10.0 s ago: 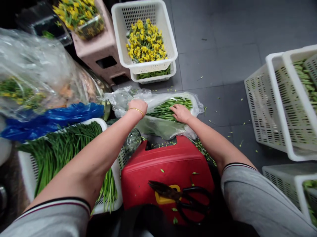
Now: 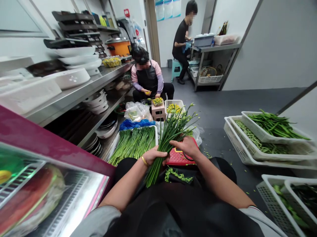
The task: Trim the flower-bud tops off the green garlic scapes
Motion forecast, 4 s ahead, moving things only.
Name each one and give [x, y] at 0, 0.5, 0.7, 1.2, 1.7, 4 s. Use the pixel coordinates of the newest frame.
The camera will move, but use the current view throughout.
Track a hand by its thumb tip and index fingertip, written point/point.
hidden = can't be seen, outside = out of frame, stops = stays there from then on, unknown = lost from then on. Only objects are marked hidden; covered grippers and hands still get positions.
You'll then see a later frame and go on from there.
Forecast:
large bunch of budded garlic scapes: [164, 145] [164, 147] [166, 147] [166, 148] [170, 149] [153, 145]
small bunch of budded garlic scapes: hidden hidden hidden [253, 123] [201, 132] [253, 123]
left hand: [168, 154]/[168, 155] [167, 163]/[163, 164] [169, 163]/[164, 164] [169, 164]/[164, 164] [173, 165]/[167, 163] [157, 154]/[161, 148]
right hand: [169, 141]/[171, 141] [200, 127]/[198, 129] [201, 127]/[199, 129] [288, 103]/[278, 110] [191, 120]/[191, 124] [242, 97]/[240, 102]

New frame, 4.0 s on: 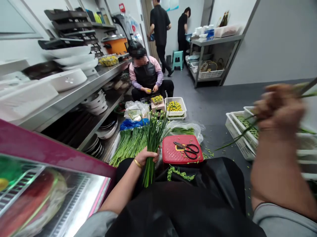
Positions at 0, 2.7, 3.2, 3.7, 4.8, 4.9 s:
large bunch of budded garlic scapes: [153, 146] hidden [146, 140] [144, 135] [154, 138] [154, 138]
small bunch of budded garlic scapes: [258, 122] [173, 137] [178, 134] [187, 141] [216, 123] [206, 126]
right hand: [246, 94]/[243, 99] [163, 131]/[166, 138] [169, 129]/[171, 137] [176, 135]/[180, 143] [223, 101]/[218, 109] [215, 102]/[211, 111]

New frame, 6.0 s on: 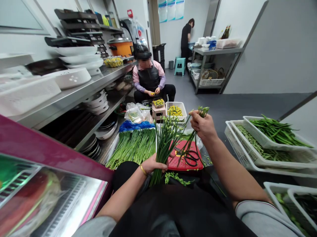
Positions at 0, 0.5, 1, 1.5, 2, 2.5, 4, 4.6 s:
large bunch of budded garlic scapes: [163, 150] [164, 153] [163, 152] [170, 155] [163, 154] [170, 156] [162, 151] [166, 154]
small bunch of budded garlic scapes: [194, 134] [200, 135] [197, 129] [193, 123] [259, 109] [196, 120] [263, 99] [201, 111]
left hand: [167, 168]/[172, 160] [167, 170]/[173, 162] [163, 171]/[165, 168] [166, 179]/[174, 176] [162, 173]/[166, 169] [167, 178]/[172, 176] [164, 166]/[166, 162] [167, 171]/[168, 168]

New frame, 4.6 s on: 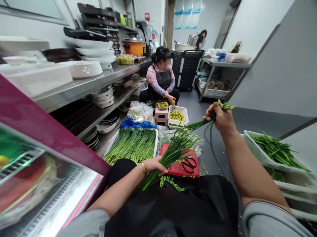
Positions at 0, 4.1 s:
large bunch of budded garlic scapes: [167, 157] [160, 147]
small bunch of budded garlic scapes: [208, 119] [260, 124]
left hand: [167, 174]/[168, 170] [164, 160]/[163, 158]
right hand: [209, 103]/[204, 112] [279, 101]/[258, 112]

